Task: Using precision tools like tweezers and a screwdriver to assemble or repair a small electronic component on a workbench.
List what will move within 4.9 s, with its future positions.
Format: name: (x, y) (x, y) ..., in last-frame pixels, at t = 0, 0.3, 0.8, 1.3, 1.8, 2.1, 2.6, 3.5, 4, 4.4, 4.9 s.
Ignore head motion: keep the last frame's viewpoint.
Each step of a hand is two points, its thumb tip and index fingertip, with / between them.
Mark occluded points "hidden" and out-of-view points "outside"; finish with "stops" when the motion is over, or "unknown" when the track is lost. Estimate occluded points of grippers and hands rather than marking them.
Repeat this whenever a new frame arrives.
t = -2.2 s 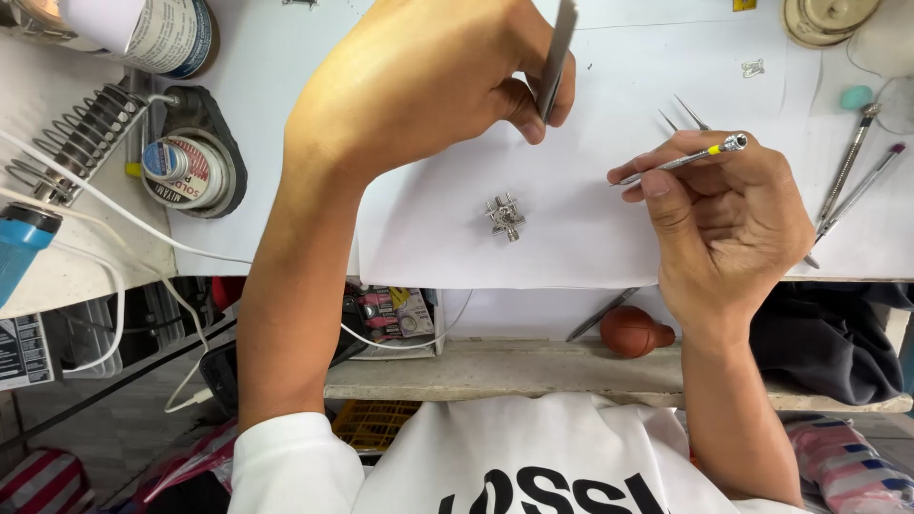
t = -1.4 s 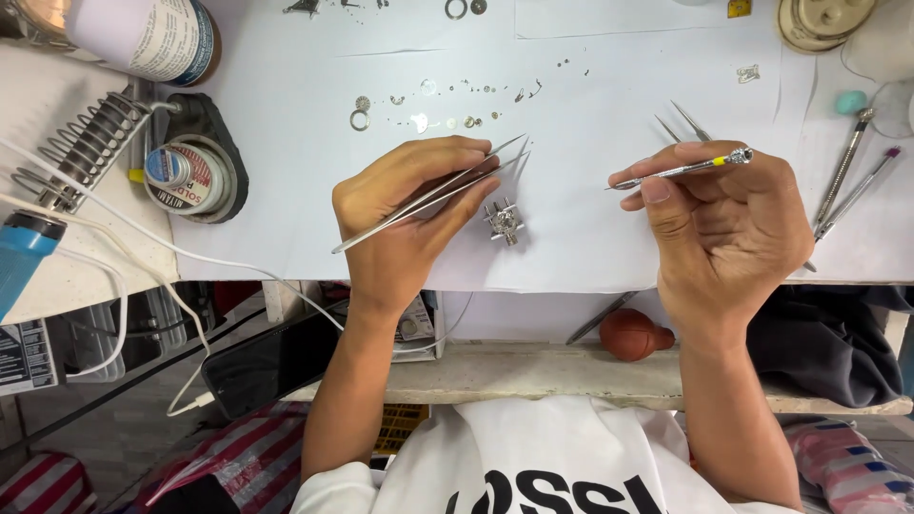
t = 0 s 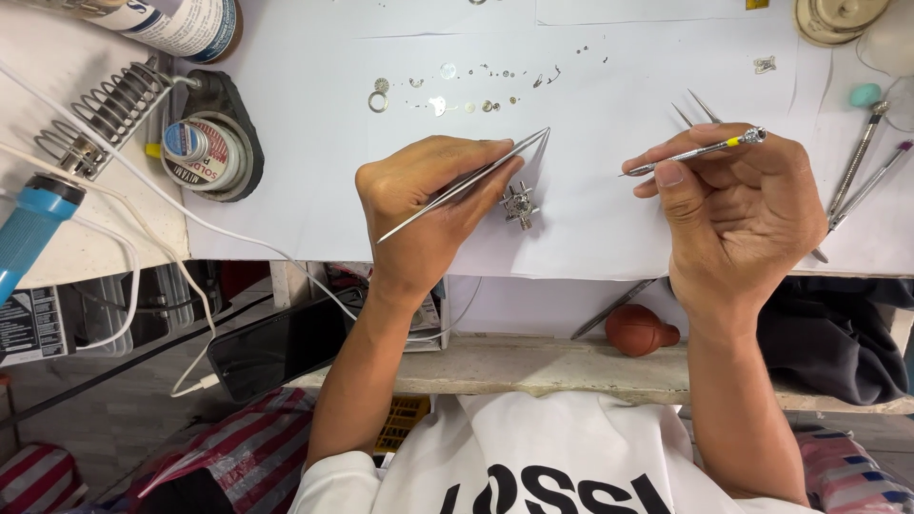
long steel tweezers: (461, 186) (463, 187) (411, 289) (446, 279) stops
precision screwdriver with yellow band: (693, 154) (691, 154) (694, 141) (577, 150) (569, 157) (563, 156) (556, 159) (556, 162) stops
left hand: (518, 163)/(505, 150) (518, 166)/(507, 151) (467, 260)/(449, 248) (483, 260)/(465, 255) stops
right hand: (674, 153)/(717, 154) (670, 154)/(718, 147) (658, 154)/(795, 103) (560, 167)/(631, 110) (557, 173)/(614, 108) (551, 173)/(607, 109) (544, 176)/(597, 116) (543, 179)/(595, 119) (542, 179)/(597, 122) (544, 178)/(592, 128) (544, 180)/(594, 130)

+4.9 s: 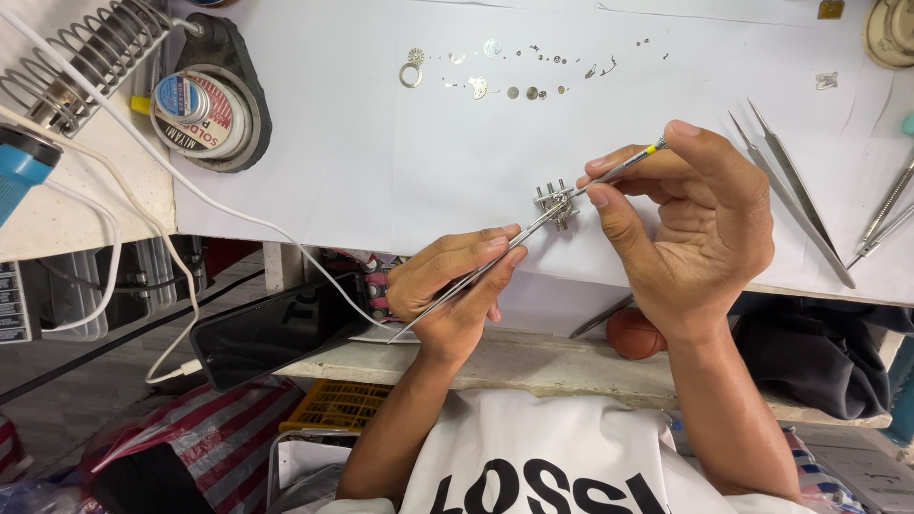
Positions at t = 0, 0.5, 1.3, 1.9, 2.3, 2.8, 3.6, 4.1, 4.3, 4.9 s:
long steel tweezers: (477, 274) (477, 274) (476, 273) (474, 274) (474, 274) (467, 280) (370, 140) (372, 133) stops
precision screwdriver with yellow band: (618, 170) (618, 170) (614, 173) (615, 173) (614, 173) (615, 173) (667, 160) (672, 157) (672, 145) (628, 173)
left hand: (515, 255)/(500, 250) (515, 256)/(498, 251) (515, 256)/(497, 251) (515, 257)/(496, 254) (515, 259)/(495, 253) (511, 263)/(490, 256) (368, 116)/(368, 108) (345, 119)/(360, 86) (537, 250)/(534, 208) (567, 226)/(546, 198)
right hand: (598, 183)/(677, 137) (597, 184)/(675, 139) (592, 186)/(672, 143) (588, 190)/(673, 147) (589, 189)/(672, 145) (590, 187)/(675, 142) (639, 174)/(756, 117) (646, 165)/(769, 113) (645, 156)/(772, 87) (600, 187)/(687, 144)

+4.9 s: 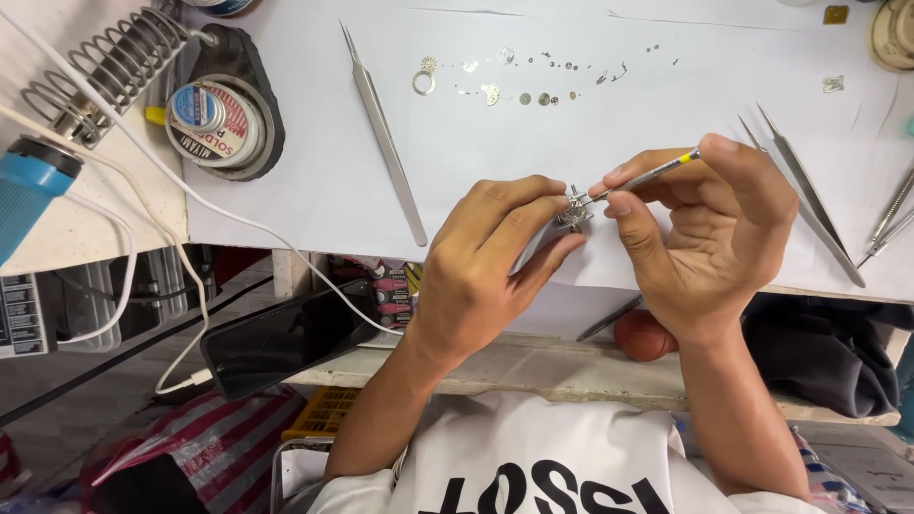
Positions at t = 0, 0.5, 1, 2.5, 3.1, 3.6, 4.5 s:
left hand: (583, 229)/(563, 203) (565, 222)/(554, 199) stops
right hand: (616, 191)/(707, 148) (612, 192)/(706, 167) (608, 193)/(695, 159) stops

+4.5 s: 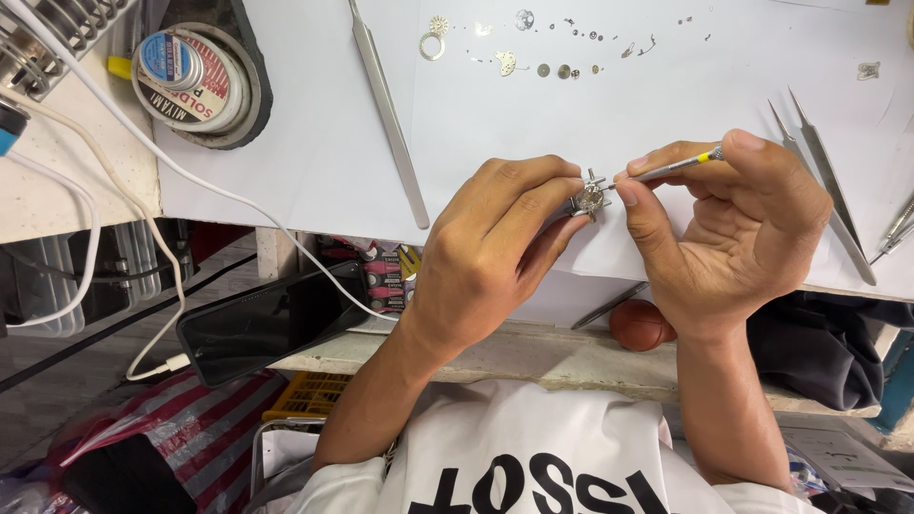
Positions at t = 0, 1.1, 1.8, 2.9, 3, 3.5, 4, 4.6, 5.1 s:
precision screwdriver with yellow band: (663, 170) (663, 170) (657, 174) (739, 159) (700, 166) (667, 184) stops
right hand: (623, 176)/(733, 150) (628, 177)/(736, 148) (625, 178)/(726, 159) (685, 171)/(851, 122) (659, 170)/(788, 131) (634, 187)/(739, 172) (631, 183)/(737, 167) stops

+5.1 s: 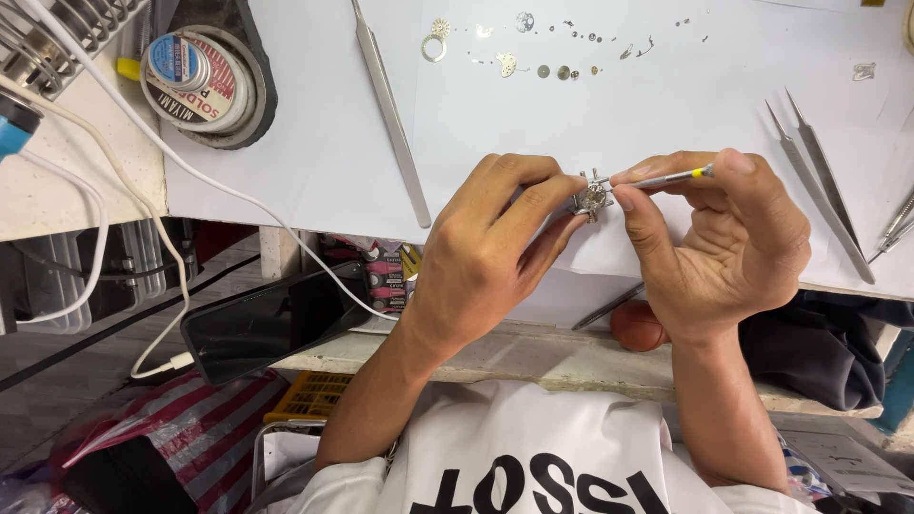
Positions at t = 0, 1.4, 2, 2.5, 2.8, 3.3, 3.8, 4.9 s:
right hand: (624, 182)/(726, 161) (614, 187)/(707, 186) (621, 188)/(700, 187) (625, 189)/(699, 182) (636, 191)/(704, 178) (627, 189)/(699, 184) (623, 192)/(701, 187) (642, 187)/(723, 172)

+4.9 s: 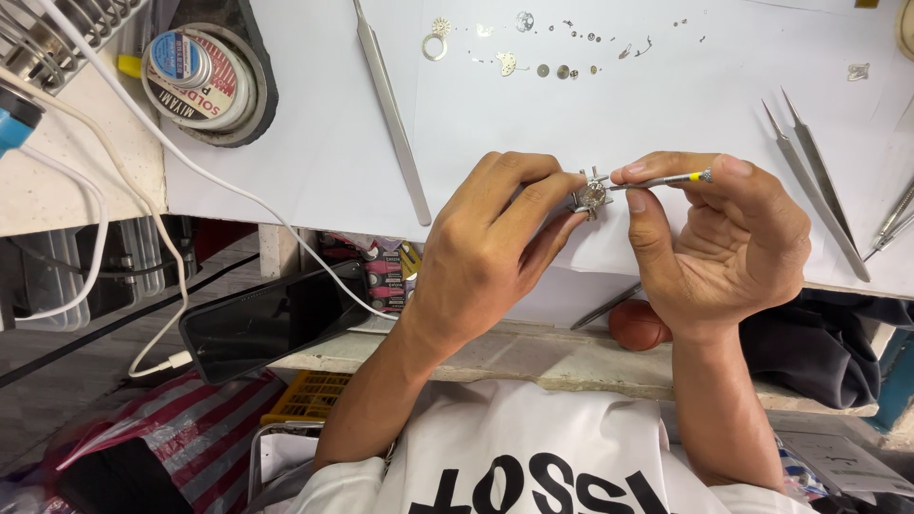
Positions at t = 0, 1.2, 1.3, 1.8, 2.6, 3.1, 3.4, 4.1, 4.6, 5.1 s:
precision screwdriver with yellow band: (657, 181) (648, 188) (648, 189) (645, 186) (645, 189) (640, 188) (641, 189) (747, 156) (665, 171) (664, 174)
right hand: (640, 184)/(721, 167) (629, 186)/(701, 178) (626, 187)/(700, 181) (634, 183)/(700, 175) (631, 186)/(697, 180) (626, 195)/(692, 183) (629, 187)/(690, 185) (708, 161)/(780, 116) (636, 179)/(730, 160) (638, 180)/(729, 166)

